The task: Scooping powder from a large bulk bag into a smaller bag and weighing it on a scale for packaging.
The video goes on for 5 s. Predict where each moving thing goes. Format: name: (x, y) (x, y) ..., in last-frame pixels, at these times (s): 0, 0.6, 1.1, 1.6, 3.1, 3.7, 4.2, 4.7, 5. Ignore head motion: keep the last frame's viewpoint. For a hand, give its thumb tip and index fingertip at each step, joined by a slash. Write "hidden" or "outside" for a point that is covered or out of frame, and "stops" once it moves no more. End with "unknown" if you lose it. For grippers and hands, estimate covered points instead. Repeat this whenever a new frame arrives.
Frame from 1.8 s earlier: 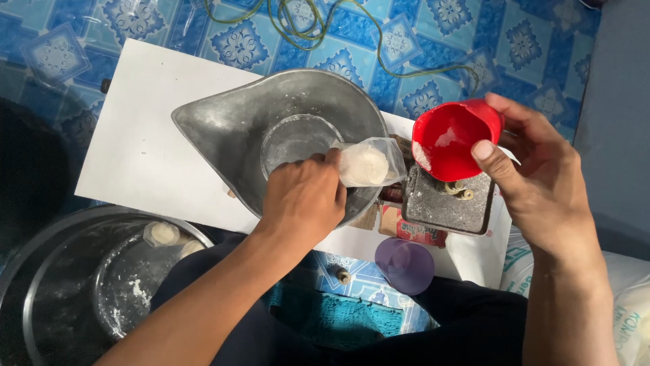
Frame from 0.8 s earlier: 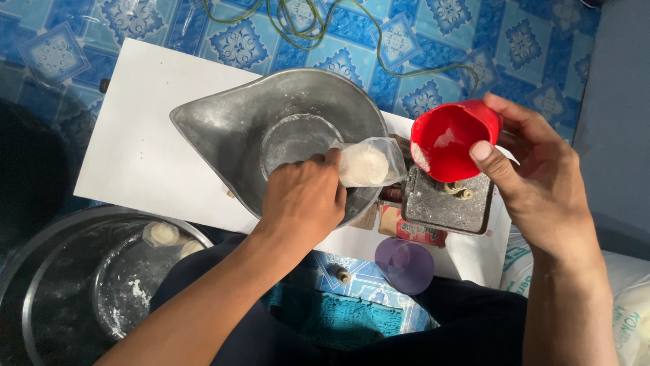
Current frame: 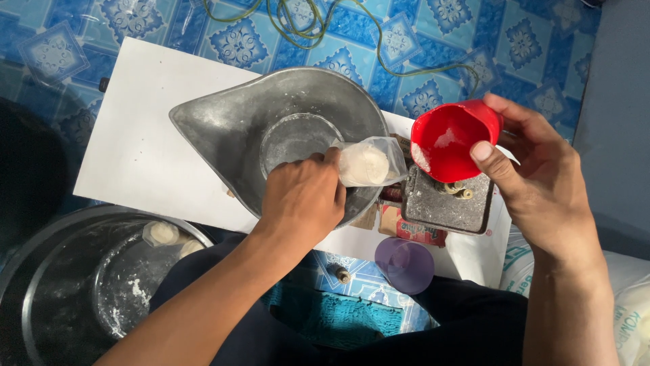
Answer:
red plastic cup: (455, 139) (454, 141) (452, 141) (422, 139) (431, 141) (431, 141) (430, 141) (410, 140) (399, 140)
right hand: (474, 150)/(487, 101) (474, 150)/(487, 101) (471, 151)/(484, 102) (422, 164)/(450, 102) (443, 159)/(460, 102) (443, 159)/(460, 102) (441, 159)/(460, 103) (402, 168)/(434, 105) (384, 175)/(419, 109)

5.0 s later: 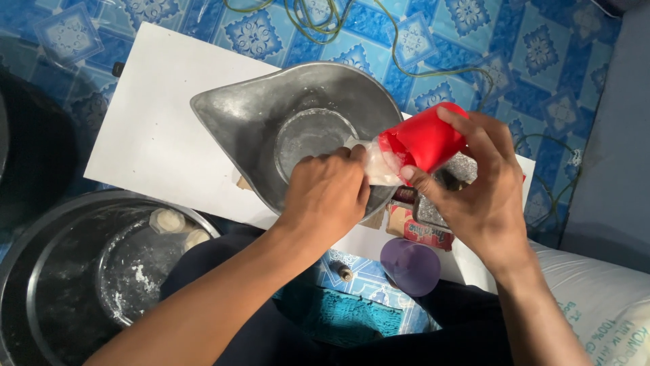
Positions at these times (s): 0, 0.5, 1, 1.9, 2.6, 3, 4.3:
red plastic cup: (424, 140) (411, 141) (423, 142) (464, 140) (464, 140) (464, 140) (484, 142)
left hand: (362, 175)/(353, 166) (369, 171)/(355, 167) (368, 174)/(353, 165) (357, 171)/(355, 137) (357, 172)/(352, 146) (355, 173)/(350, 152) (371, 256)/(391, 211)
right hand: (406, 175)/(447, 110) (393, 179)/(431, 114) (418, 168)/(445, 109) (481, 154)/(500, 100) (481, 156)/(497, 101) (481, 156)/(498, 101) (508, 152)/(521, 106)

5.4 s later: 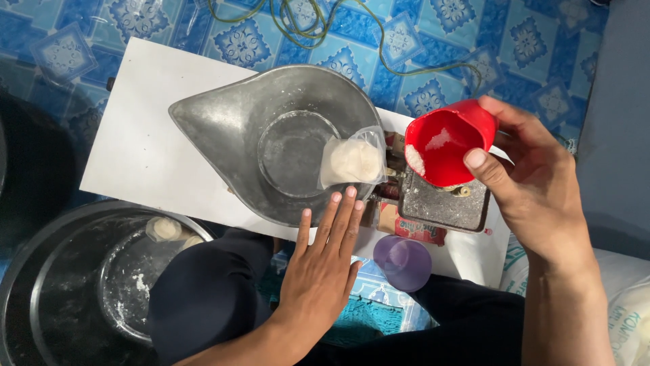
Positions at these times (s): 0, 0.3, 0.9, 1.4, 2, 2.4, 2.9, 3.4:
left hand: (362, 257)/(362, 203) (360, 256)/(362, 203) (389, 325)/(385, 324) (398, 341)/(386, 341) (402, 345)/(387, 339) (400, 344)/(387, 339) (403, 348)/(390, 340) (405, 352)/(389, 341)

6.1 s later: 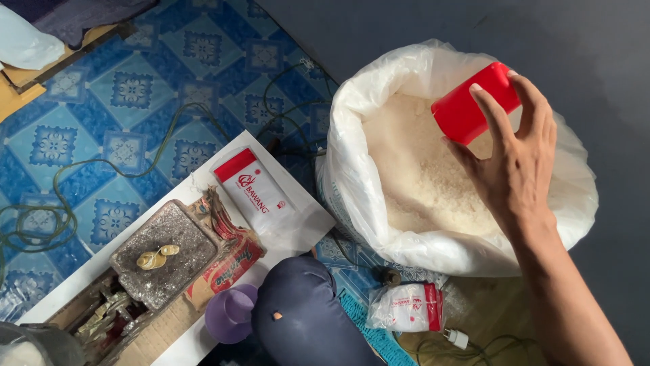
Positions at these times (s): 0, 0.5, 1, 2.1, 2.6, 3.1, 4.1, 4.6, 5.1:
red plastic cup: (475, 103) (484, 134) (452, 161) stops
right hand: (451, 138)/(481, 87) (477, 151)/(499, 105) (448, 160)/(459, 139) (298, 289)/(317, 232) (310, 297)/(307, 252) (427, 277)/(432, 248) (570, 323)/(563, 289) (543, 243)/(531, 217) (618, 256)/(608, 271)

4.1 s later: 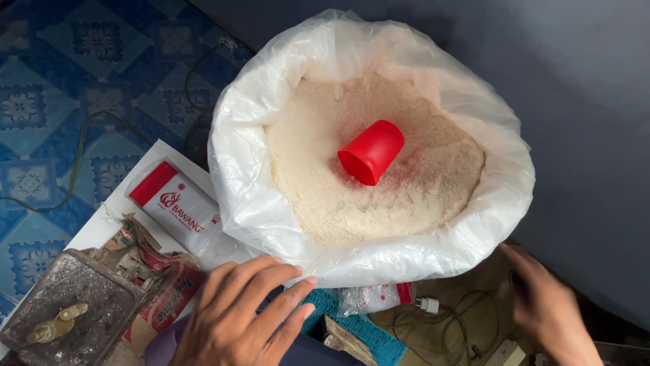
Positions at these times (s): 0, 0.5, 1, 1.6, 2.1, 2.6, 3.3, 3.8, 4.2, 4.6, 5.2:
red plastic cup: (371, 151) (371, 151) (371, 151) (371, 151) (368, 155) (421, 132) (468, 163) (457, 165) (454, 166) (456, 173) (440, 183)
left hand: (312, 304)/(311, 284) (344, 306)/(348, 286) (333, 311)/(336, 291) (355, 305)/(363, 263) (356, 296)/(365, 276) (365, 290)/(377, 265) (414, 277)/(414, 270) (411, 278)/(413, 269) (412, 276)/(412, 269) (414, 282)/(413, 276) (409, 283)/(409, 278)
right hand: (517, 295)/(509, 261) (478, 232)/(462, 205) (550, 242)/(542, 257) (491, 206)/(481, 194) (358, 174)/(362, 124) (440, 186)/(414, 116) (470, 207)/(452, 151) (461, 205)/(439, 154) (455, 199)/(436, 155) (469, 217)/(439, 163) (456, 217)/(418, 183)

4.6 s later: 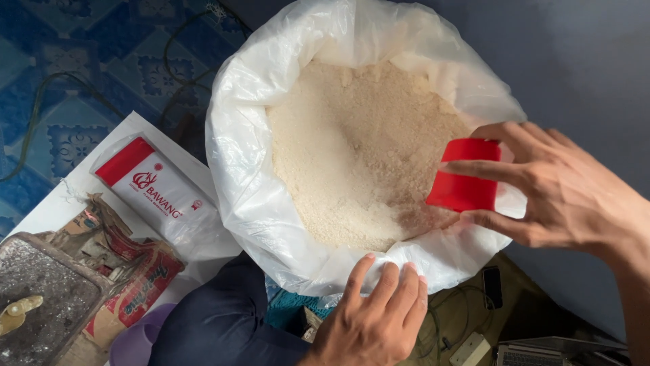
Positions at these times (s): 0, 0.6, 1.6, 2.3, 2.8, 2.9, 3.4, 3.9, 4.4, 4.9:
red plastic cup: (465, 176) (443, 184) (432, 191) (426, 166) (454, 155) (457, 158) (446, 177) (432, 192) (426, 202) (420, 188)
left hand: (419, 289)/(418, 282) (414, 290)/(412, 283) (412, 299)/(411, 294) (412, 296)/(410, 295) (418, 297)/(411, 299) (417, 300)/(413, 301) (425, 308)/(419, 312) (421, 311)/(417, 318) (417, 309)/(411, 315) (415, 317)/(412, 319)
right hand: (476, 223)/(448, 164) (461, 222)/(423, 183) (446, 192)/(420, 159) (435, 175)/(430, 129) (476, 161)/(464, 114) (479, 165)/(468, 117) (472, 204)/(443, 153) (461, 228)/(420, 184) (470, 221)/(412, 195) (448, 206)/(412, 156)

